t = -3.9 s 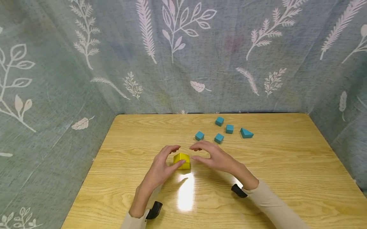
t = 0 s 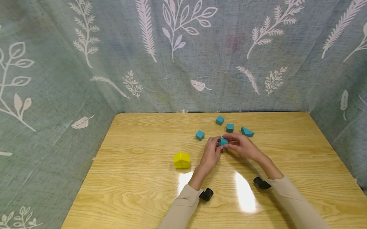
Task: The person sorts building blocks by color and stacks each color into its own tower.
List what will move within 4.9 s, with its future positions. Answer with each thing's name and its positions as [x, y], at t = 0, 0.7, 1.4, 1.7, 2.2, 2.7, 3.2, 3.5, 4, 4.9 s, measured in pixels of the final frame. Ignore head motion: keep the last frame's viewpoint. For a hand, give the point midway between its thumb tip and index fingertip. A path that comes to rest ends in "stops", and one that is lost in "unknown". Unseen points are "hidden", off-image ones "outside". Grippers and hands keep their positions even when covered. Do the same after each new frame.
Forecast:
teal cube block: [223, 142] [224, 151] [223, 163] [223, 164] stops
left hand: [218, 142] [219, 152] [219, 165] stops
right hand: [220, 141] [222, 153] [221, 164] [220, 166] [219, 167] [220, 156] [215, 143] [211, 138] [202, 136] [197, 138]

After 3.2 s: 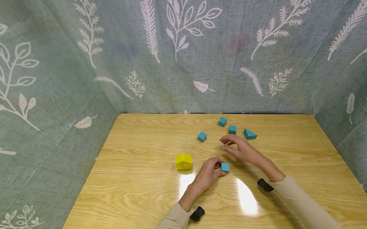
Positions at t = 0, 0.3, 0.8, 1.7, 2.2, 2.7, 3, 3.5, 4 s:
teal cube block: [202, 137] [202, 137] [202, 137] [204, 139] [209, 141] [219, 144] [225, 148] [232, 156] [234, 165]
right hand: [218, 145] [213, 140] [205, 137] [199, 139] [205, 142] [215, 144] [221, 148] [229, 157] [230, 167]

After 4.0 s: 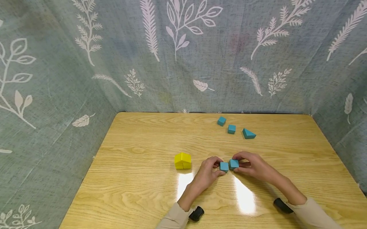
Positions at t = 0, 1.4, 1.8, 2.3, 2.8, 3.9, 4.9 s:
teal cube block: [232, 129] [232, 129] [232, 129] [232, 129] [231, 129] [232, 132] [233, 146]
right hand: [230, 167] [228, 156] [229, 145] [228, 135] [227, 129] [228, 132] [230, 147]

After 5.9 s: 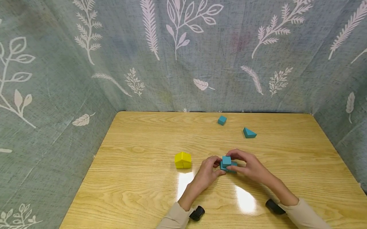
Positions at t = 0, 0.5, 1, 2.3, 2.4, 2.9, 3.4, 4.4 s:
right hand: [223, 164] [222, 166] [222, 166] [225, 137] [224, 134] [222, 127] [219, 122] [216, 124]

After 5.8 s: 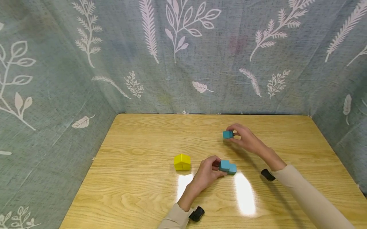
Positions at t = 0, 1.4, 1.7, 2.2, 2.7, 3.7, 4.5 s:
teal cube block: [228, 135] [235, 160] [235, 165] stops
right hand: [223, 137] [231, 162] [231, 166] [230, 167] [232, 161] [241, 140] [240, 137]

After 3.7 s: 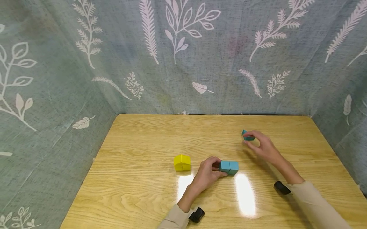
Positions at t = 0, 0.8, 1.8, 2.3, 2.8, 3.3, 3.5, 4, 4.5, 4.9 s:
teal triangular block: [248, 136] [247, 136] [247, 136] [244, 139] [242, 143] [239, 148] [237, 151] [232, 159] [228, 164] [228, 165]
right hand: [241, 140] [240, 138] [242, 136] [240, 139] [239, 143] [236, 148] [235, 151] [229, 160] [225, 165] [225, 166]

